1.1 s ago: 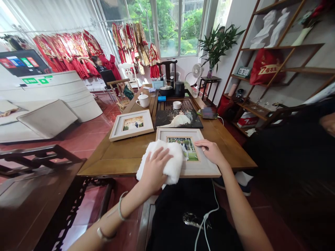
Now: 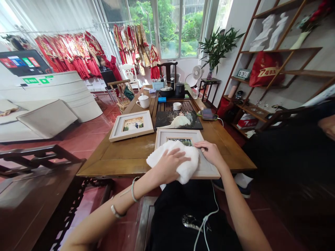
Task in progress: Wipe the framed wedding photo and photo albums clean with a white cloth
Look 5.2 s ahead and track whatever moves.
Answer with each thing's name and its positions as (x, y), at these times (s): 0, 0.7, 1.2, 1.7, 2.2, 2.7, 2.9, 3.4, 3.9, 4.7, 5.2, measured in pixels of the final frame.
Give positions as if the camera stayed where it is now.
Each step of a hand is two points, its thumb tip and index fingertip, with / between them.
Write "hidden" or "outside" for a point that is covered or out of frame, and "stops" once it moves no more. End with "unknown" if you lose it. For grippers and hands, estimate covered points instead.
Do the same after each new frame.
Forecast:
white cloth: (174, 160) (169, 147) (182, 136) (180, 144) (189, 167) (157, 164) (159, 148) (161, 134) (159, 164) (160, 139) (159, 151)
left hand: (175, 174)/(191, 161) (170, 156)/(182, 144) (181, 141)/(193, 135) (176, 153)/(191, 149) (181, 176)/(200, 176) (154, 175)/(171, 162) (158, 157)/(170, 145) (162, 142)/(170, 132) (152, 180)/(171, 162) (163, 144)/(169, 133) (158, 162)/(169, 148)

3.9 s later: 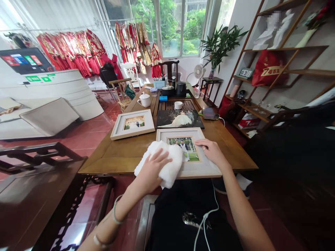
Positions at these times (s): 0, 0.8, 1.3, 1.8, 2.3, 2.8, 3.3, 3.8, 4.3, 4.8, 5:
white cloth: (160, 162) (162, 137) (161, 150) (162, 172) (163, 144) (163, 142) (174, 173) (174, 150) (180, 135) (179, 144) (182, 153)
left hand: (153, 178)/(172, 161) (164, 143)/(171, 132) (159, 161)/(171, 147) (161, 192)/(176, 166) (166, 153)/(174, 138) (166, 153)/(175, 141) (174, 192)/(192, 171) (178, 160)/(187, 146) (183, 143)/(193, 135) (178, 154)/(192, 147) (177, 166)/(195, 159)

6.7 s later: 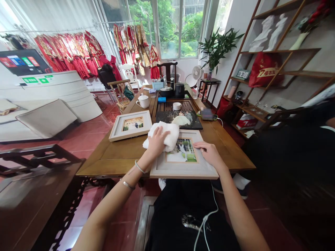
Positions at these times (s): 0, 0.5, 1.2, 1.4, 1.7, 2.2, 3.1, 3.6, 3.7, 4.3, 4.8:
white cloth: (162, 137) (162, 158) (162, 146) (162, 136) (163, 136) (163, 166) (163, 134) (173, 154) (174, 159) (172, 146) (185, 136)
left hand: (161, 142)/(169, 134) (154, 171)/(168, 156) (158, 155)/(166, 142) (159, 143)/(165, 132) (158, 143)/(166, 135) (153, 178)/(167, 164) (161, 140)/(170, 132) (164, 165)/(181, 157) (162, 171)/(182, 163) (172, 149)/(179, 145) (184, 138)/(192, 137)

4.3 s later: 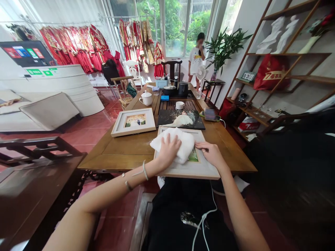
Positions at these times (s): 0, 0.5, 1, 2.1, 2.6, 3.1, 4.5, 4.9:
white cloth: (173, 144) (187, 135) (187, 153) (163, 134) (163, 141) (161, 169) (171, 140) (176, 163)
left hand: (174, 147)/(180, 144) (186, 137)/(194, 136) (177, 157)/(193, 158) (163, 138)/(171, 129) (158, 148)/(169, 141) (145, 181)/(168, 168) (170, 147)/(182, 142) (163, 171)/(186, 167)

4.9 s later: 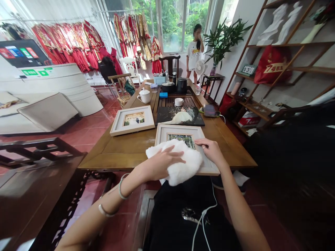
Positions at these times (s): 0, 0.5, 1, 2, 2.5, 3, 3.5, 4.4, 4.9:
white cloth: (175, 160) (175, 160) (172, 141) (181, 141) (188, 168) (165, 143) (166, 127) (165, 168) (166, 133)
left hand: (162, 169)/(186, 164) (174, 165)/(186, 154) (175, 144)/(182, 136) (170, 146)/(189, 148) (174, 175)/(196, 181) (157, 148)/(172, 143) (161, 131)/(171, 125) (144, 175)/(169, 167) (160, 140)/(170, 132)

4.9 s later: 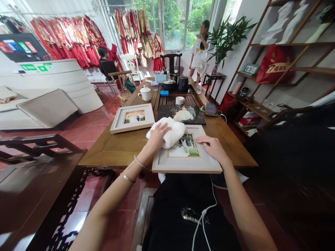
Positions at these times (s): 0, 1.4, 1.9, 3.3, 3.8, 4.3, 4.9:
white cloth: (166, 132) (166, 147) (168, 130) (175, 144) (188, 133) (190, 134) (188, 142)
left hand: (161, 139)/(171, 130) (157, 154)/(170, 145) (164, 135)/(173, 127) (170, 148)/(182, 141) (192, 131)/(198, 124) (186, 136)/(196, 132) (179, 147)/(192, 143)
right hand: (205, 144)/(194, 143) (205, 144)/(194, 143) (206, 145)/(194, 143) (205, 146)/(195, 144) (204, 146)/(196, 145) (205, 146)/(198, 148) (205, 146)/(199, 148)

